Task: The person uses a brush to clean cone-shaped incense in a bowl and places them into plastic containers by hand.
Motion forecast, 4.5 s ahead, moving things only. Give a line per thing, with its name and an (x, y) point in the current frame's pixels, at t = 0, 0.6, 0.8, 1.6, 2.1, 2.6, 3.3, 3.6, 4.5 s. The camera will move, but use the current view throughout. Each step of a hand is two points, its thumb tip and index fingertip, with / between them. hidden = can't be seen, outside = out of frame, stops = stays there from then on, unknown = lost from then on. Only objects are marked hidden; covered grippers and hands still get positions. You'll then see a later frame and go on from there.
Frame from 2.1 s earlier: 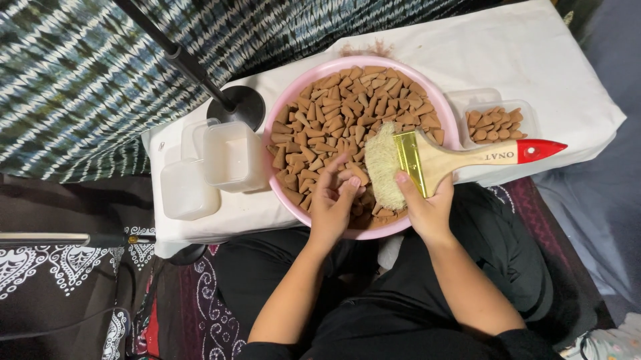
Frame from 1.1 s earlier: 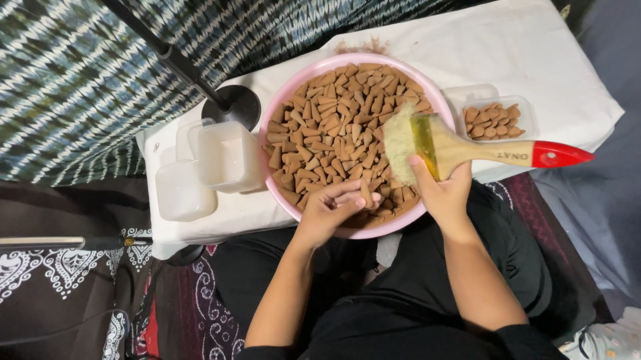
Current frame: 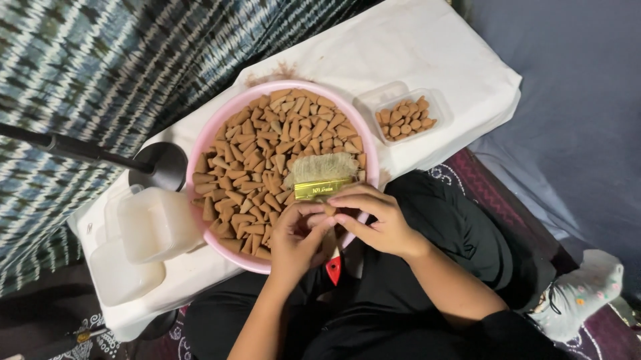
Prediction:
brown incense cone: (329, 209) (423, 150) (414, 137) hidden hidden hidden hidden hidden hidden
left hand: (332, 219)/(321, 206) (382, 158)/(384, 156) (374, 134)/(380, 133) (376, 145)/(383, 135) (392, 144)/(392, 146) (390, 160)/(392, 144) (384, 162)/(386, 143) (371, 150)/(371, 140) (362, 156)/(370, 143)
right hand: (334, 217)/(330, 203) (423, 157)/(433, 144) (416, 142)/(422, 126) (416, 141)/(401, 135) (422, 148)/(404, 148) (419, 152)/(407, 132) (405, 158)/(398, 140) (405, 146)/(398, 133) (411, 147)/(410, 129)

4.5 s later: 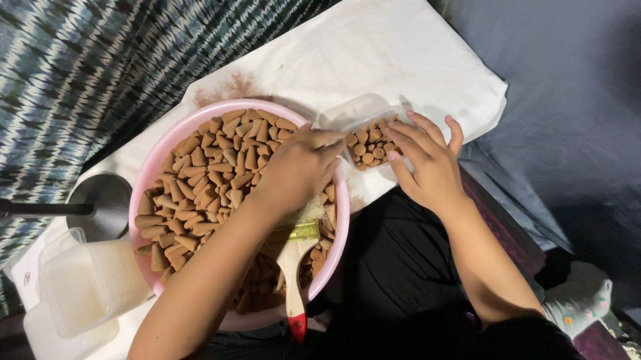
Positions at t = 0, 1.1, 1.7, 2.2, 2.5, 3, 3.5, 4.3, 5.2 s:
wide paintbrush with red-tipped wooden handle: (294, 252) (328, 210) (376, 174) (368, 170) (361, 181) (304, 209) (324, 203) (297, 215) (304, 215)
brown incense cone: hidden hidden hidden hidden (251, 195) (254, 207) (256, 219) hidden hidden
left hand: (335, 161)/(344, 146) (225, 177)/(220, 165) (222, 167)/(219, 156) (232, 162)/(225, 153) (228, 193)/(221, 178) (296, 235)/(279, 205) (250, 230)/(225, 205) (268, 235)/(257, 208) (272, 241)/(248, 207)
right hand: (388, 150)/(386, 130) (332, 188)/(320, 166) (364, 172)/(371, 157) (357, 169)/(362, 157) (336, 181)/(356, 153) (298, 201)/(311, 174) (308, 195)/(348, 156) (299, 216)/(310, 183) (305, 216)/(321, 174)

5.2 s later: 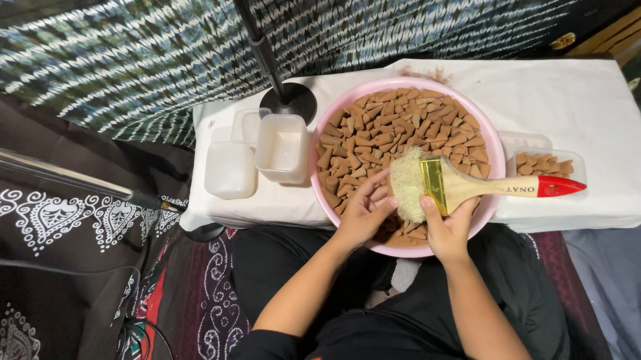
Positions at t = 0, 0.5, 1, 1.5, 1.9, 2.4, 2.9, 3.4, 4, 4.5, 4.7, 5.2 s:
wide paintbrush with red-tipped wooden handle: (465, 186) (468, 193) (465, 188) (457, 192) (452, 188) (464, 188) (447, 189) (470, 184) (438, 186) (476, 188) (476, 190) (467, 189)
left hand: (399, 200)/(392, 165) (392, 198)/(389, 186) (397, 194)/(386, 174) (387, 187)/(382, 168) (388, 195)/(383, 166) (395, 196)/(388, 168) (384, 193)/(382, 170) (394, 200)/(392, 180) (376, 186)/(378, 160) (409, 211)/(407, 184) (387, 192)/(386, 169) (388, 185)/(394, 179)
right hand: (428, 199)/(467, 172) (427, 204)/(464, 176) (421, 193)/(461, 168) (416, 204)/(453, 176) (418, 198)/(451, 172) (426, 196)/(465, 169) (414, 198)/(441, 169) (430, 192)/(468, 170) (409, 203)/(438, 172) (437, 195)/(480, 171) (436, 198)/(479, 173) (428, 201)/(464, 173)

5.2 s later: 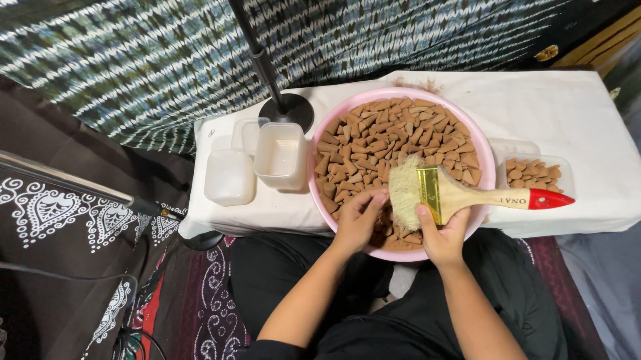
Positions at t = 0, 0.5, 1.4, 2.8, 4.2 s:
wide paintbrush with red-tipped wooden handle: (460, 196) (459, 199) (444, 198) (483, 201) (469, 199)
brown incense cone: (385, 197) hidden hidden (397, 200) (395, 206)
left hand: (384, 192)/(389, 187) (394, 208)/(395, 186) (380, 195)/(380, 176) (397, 212)/(390, 194) (399, 215)/(393, 201)
right hand: (423, 208)/(456, 181) (417, 206)/(449, 180) (417, 210)/(446, 185) (441, 201)/(480, 184) (429, 203)/(468, 182)

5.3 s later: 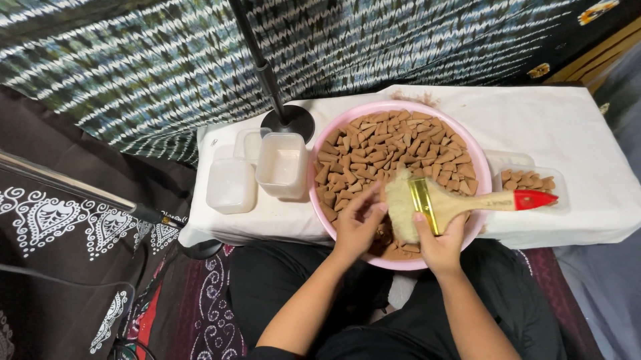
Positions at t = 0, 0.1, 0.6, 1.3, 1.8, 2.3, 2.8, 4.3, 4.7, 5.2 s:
wide paintbrush with red-tipped wooden handle: (449, 204) (461, 202) (457, 199) (469, 204) (478, 204) (465, 204) (460, 216) (468, 209) (473, 200) (448, 205)
brown incense cone: hidden hidden hidden (393, 200) hidden hidden hidden (396, 220) (395, 208) (388, 202)
left hand: (389, 206)/(381, 180) (400, 221)/(396, 197) (407, 225)/(397, 189) (392, 208)/(388, 186) (408, 225)/(410, 199) (407, 221)/(403, 189) (398, 221)/(392, 204) (402, 231)/(403, 215) (395, 216)/(396, 200) (392, 206)/(390, 189)
right hand: (420, 214)/(453, 189) (427, 205)/(464, 187) (426, 207)/(460, 184) (428, 208)/(470, 186) (436, 207)/(475, 186) (428, 209)/(464, 187) (419, 215)/(444, 196) (430, 213)/(468, 192) (434, 203)/(467, 182) (420, 214)/(446, 189)

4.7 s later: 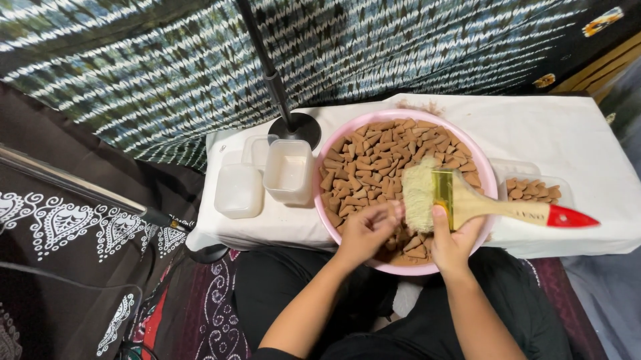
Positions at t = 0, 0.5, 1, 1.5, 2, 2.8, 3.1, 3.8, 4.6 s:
wide paintbrush with red-tipped wooden handle: (476, 204) (451, 209) (452, 218) (470, 214) (497, 200) (420, 180) (418, 185) stops
brown incense cone: (398, 211) (391, 205) (384, 200) (378, 194) (388, 192) (379, 201) (433, 210) (533, 189) (528, 187)
left hand: (398, 219)/(398, 203) (395, 210)/(392, 192) (383, 200)/(387, 198) (371, 188)/(380, 187) (392, 205)/(388, 184) (390, 205)/(385, 193) (443, 223)/(432, 208) (498, 201)/(508, 196) (491, 201)/(489, 199)
right hand: (437, 206)/(469, 186) (422, 217)/(448, 193) (419, 213)/(435, 199) (436, 215)/(445, 204) (461, 199)/(490, 186) (422, 190)/(439, 176) (442, 216)/(442, 203) (525, 198)/(528, 193) (528, 192)/(534, 191)

